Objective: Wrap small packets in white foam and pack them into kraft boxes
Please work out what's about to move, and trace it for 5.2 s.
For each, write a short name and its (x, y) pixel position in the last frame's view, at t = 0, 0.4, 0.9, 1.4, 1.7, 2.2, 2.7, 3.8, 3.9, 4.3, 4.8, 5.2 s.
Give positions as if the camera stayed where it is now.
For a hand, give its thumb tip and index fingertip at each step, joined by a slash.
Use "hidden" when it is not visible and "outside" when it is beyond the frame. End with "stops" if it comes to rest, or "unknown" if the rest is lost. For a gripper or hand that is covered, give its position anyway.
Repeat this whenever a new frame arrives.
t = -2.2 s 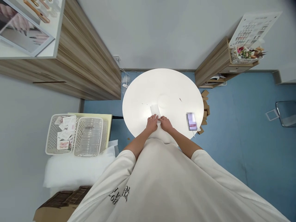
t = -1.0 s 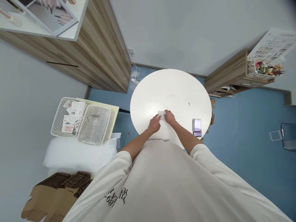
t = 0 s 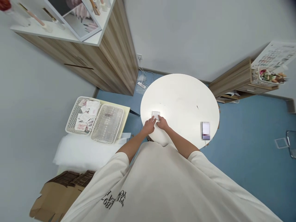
folding kraft cardboard box: (55, 201) (55, 201) (55, 201) (55, 201) (55, 201) (55, 201) (55, 201) (65, 197) (63, 198) (56, 204) (48, 211) (46, 212)
left hand: (153, 127)/(156, 119) (151, 126)/(154, 118) (153, 129)/(156, 121) (166, 149)/(168, 140) (169, 165)/(170, 155) (137, 188)/(136, 178) outside/(82, 219) outside/(77, 221) outside outside outside outside
right hand: (158, 123)/(158, 115) (157, 124)/(158, 117) (171, 135)/(172, 129) (182, 150)/(181, 143) (183, 160)/(181, 152) (152, 174)/(149, 165) (106, 209)/(103, 200) (79, 217)/(77, 212) (78, 216)/(77, 210) (76, 216)/(75, 209) outside/(63, 217) outside

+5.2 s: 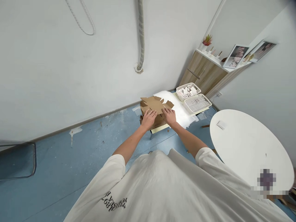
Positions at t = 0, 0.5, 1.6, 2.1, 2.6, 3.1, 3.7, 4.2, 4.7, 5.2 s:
folding kraft cardboard box: (156, 105) (187, 103) (257, 148) (251, 142) (243, 142) stops
left hand: (154, 117)/(159, 112) (183, 119)/(187, 112) (242, 150)/(251, 149) (235, 141)/(240, 143) (228, 140)/(232, 140) (236, 144)/(237, 144) (236, 143)/(240, 143) (236, 143)/(241, 143) (235, 143)/(239, 144) (229, 135)/(232, 131)
right hand: (165, 114)/(162, 109) (193, 117)/(192, 109) (259, 162)/(255, 155) (250, 154)/(245, 150) (241, 152)/(236, 150) (243, 151)/(238, 150) (255, 146)/(251, 144) (259, 150)/(253, 148) (241, 148)/(246, 143) (243, 148)/(249, 143)

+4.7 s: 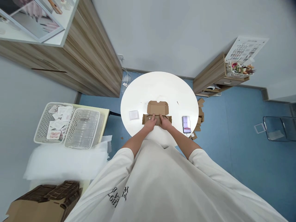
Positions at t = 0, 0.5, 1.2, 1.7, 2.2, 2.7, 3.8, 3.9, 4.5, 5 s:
left hand: (153, 126)/(156, 121) (143, 125)/(143, 117) (151, 126)/(153, 117) (153, 126)/(153, 120) (149, 125)/(151, 123) (152, 125)/(154, 117) stops
right hand: (159, 125)/(160, 114) (159, 124)/(160, 113) (159, 125)/(161, 113) (159, 125)/(160, 113) (159, 125)/(160, 113) (159, 125)/(160, 114) (167, 124)/(167, 117) (167, 124)/(167, 117) (162, 124)/(165, 117) (162, 128)/(163, 125)

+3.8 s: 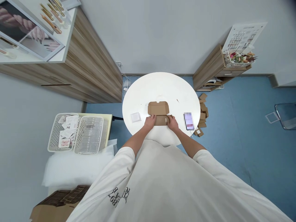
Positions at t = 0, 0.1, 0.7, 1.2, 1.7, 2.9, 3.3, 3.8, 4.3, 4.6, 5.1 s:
small packet wrapped in white foam: (136, 117) (136, 117) (136, 117) (136, 117) (136, 117) (135, 117) (147, 116) (161, 122) stops
left hand: (153, 125)/(156, 116) (153, 124)/(156, 116) (152, 125)/(156, 116) (152, 125)/(156, 116) (152, 124)/(156, 116) (137, 118)/(133, 118) (146, 119)/(145, 116) (160, 123)/(162, 117) (158, 125)/(161, 121) (157, 126)/(160, 121) (152, 114)/(150, 111)
right hand: (169, 123)/(168, 116) (169, 123)/(168, 116) (164, 123)/(166, 115) (164, 127)/(165, 124) (164, 126)/(164, 120) (165, 125)/(162, 116) (165, 125)/(163, 116) (165, 125)/(163, 116) (165, 125)/(163, 116) (165, 125)/(163, 116) (166, 114)/(167, 110)

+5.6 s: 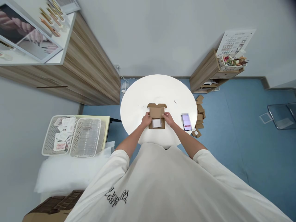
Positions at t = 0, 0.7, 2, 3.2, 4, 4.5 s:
folding kraft cardboard box: (157, 117) (156, 117) (156, 118) (156, 119) (153, 123) (153, 125)
left hand: (152, 116)/(151, 113) (148, 111)/(150, 114) (149, 118)/(148, 114) (151, 126)/(150, 115) (147, 125)/(149, 120) (147, 130)/(145, 123)
right hand: (163, 115)/(164, 114) (167, 110)/(162, 113) (164, 120)/(164, 114) (161, 125)/(164, 115) (163, 121)/(163, 120) (161, 129)/(163, 125)

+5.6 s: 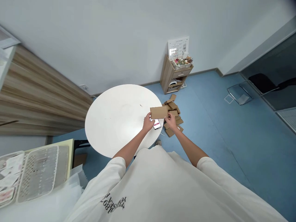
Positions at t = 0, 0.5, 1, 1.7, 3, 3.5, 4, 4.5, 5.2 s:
folding kraft cardboard box: (159, 112) (180, 111) (180, 111) hidden hidden hidden hidden hidden hidden
left hand: (154, 121)/(152, 113) (170, 115)/(169, 107) (165, 117)/(163, 109) (148, 125)/(144, 117) (82, 174)/(75, 170) (79, 181)/(75, 177) (53, 179)/(49, 172) (42, 178)/(40, 169) (40, 179)/(40, 170)
right hand: (165, 117)/(167, 113) (180, 115)/(183, 109) (177, 118)/(177, 113) (160, 120)/(159, 115) (97, 155)/(94, 151) (88, 163)/(85, 162) (67, 161)/(65, 160) (48, 162)/(46, 161) (46, 158)/(50, 155)

